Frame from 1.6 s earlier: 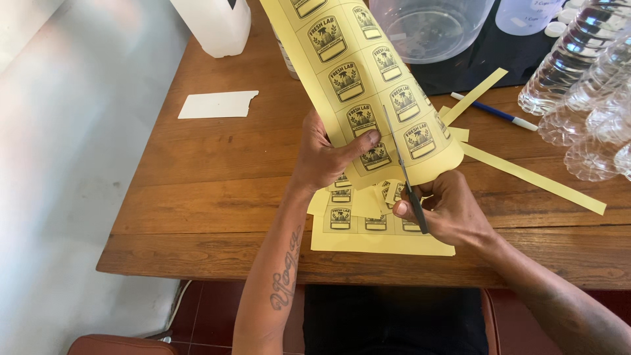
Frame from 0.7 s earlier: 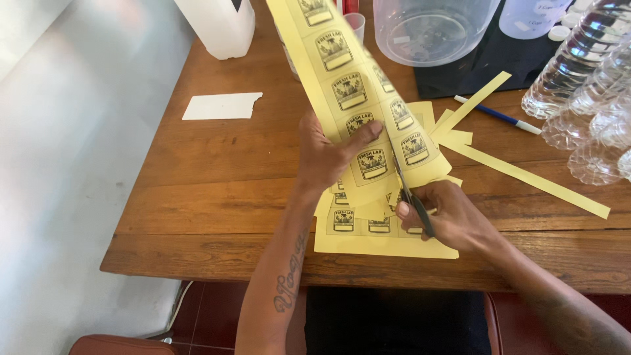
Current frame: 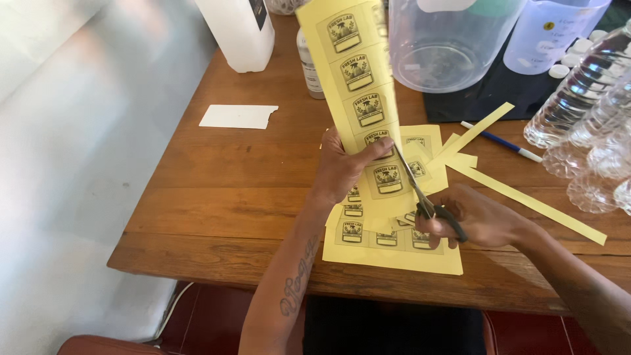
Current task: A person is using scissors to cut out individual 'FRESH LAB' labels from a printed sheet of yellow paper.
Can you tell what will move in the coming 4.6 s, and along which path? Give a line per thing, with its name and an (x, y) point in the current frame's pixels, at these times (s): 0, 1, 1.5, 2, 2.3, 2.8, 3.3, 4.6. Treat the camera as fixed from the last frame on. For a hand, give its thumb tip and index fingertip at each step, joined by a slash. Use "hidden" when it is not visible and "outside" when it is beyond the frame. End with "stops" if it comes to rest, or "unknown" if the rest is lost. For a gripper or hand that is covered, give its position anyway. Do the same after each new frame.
yellow printed label sheet: (367, 106) (376, 91) (396, 93) (417, 96) (413, 99) (413, 103) (412, 109) (394, 123)
left hand: (390, 141)/(387, 127) (389, 156)/(383, 131) (381, 156)/(374, 138) (385, 158)/(381, 135) (384, 158)/(380, 135) (381, 160)/(380, 135) (382, 157)/(385, 128) (397, 149)/(390, 127)
right hand: (427, 227)/(429, 241) (412, 234)/(406, 235) (415, 232)/(419, 229) (407, 233)/(426, 231) (408, 235)/(427, 232) (410, 236)/(425, 234) (407, 236)/(424, 239) (401, 229)/(419, 231)

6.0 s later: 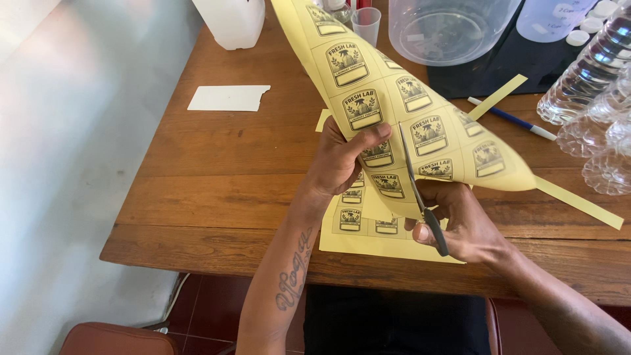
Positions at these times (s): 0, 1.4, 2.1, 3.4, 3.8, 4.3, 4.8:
yellow printed label sheet: (396, 114) (407, 120) (416, 132) (408, 127) (409, 128) (409, 131) (408, 135)
right hand: (400, 231)/(415, 224) (404, 219)/(423, 219) (398, 213)/(414, 214) (402, 212)/(419, 217) (401, 213)/(418, 219) (397, 214)/(414, 221) (392, 219)/(407, 221)

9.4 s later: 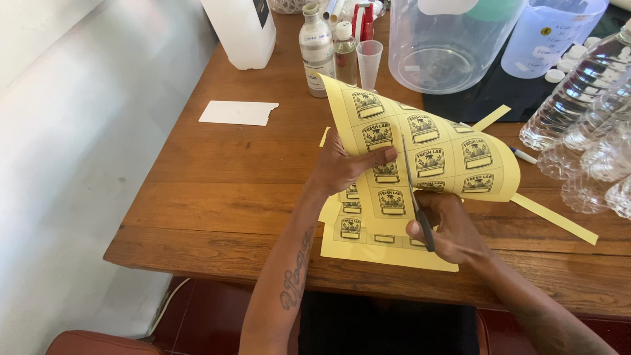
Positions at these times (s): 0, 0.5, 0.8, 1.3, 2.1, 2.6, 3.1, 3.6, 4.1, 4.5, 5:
left hand: (400, 158)/(390, 119) (402, 162)/(394, 123) (404, 160)/(396, 124) (404, 159)/(396, 124) (406, 161)/(400, 127) (406, 164)/(400, 128) (406, 162)/(399, 128) (407, 162)/(401, 125) (409, 165)/(404, 132) stops

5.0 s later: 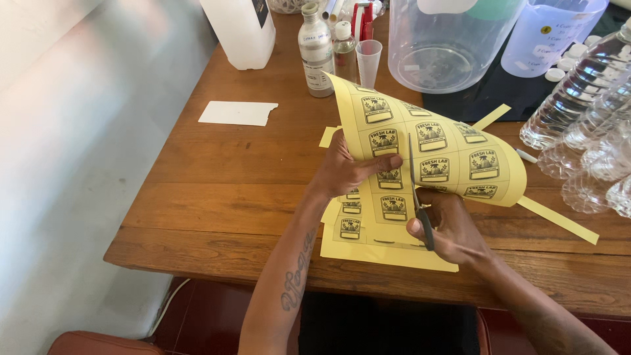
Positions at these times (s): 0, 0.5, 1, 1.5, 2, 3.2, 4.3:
yellow printed label sheet: (421, 154) (422, 155) (421, 147) (418, 142) (418, 141) (421, 142) (424, 145)
right hand: (399, 215)/(410, 220) (402, 218)/(402, 220) (399, 216)/(397, 215) (399, 216)/(402, 220) stops

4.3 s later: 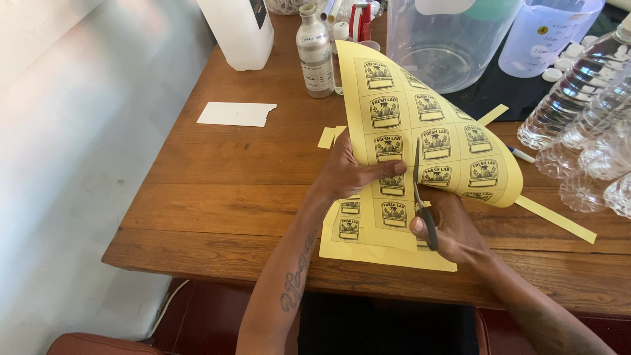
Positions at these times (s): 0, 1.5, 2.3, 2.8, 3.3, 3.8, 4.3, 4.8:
yellow printed label sheet: (421, 144) (422, 145) (421, 143) (414, 145) (408, 143) stops
left hand: (409, 173)/(401, 127) (411, 174)/(401, 128) (408, 171)/(397, 127) (402, 149)/(384, 110) (410, 155)/(386, 111) (405, 159)/(387, 115) stops

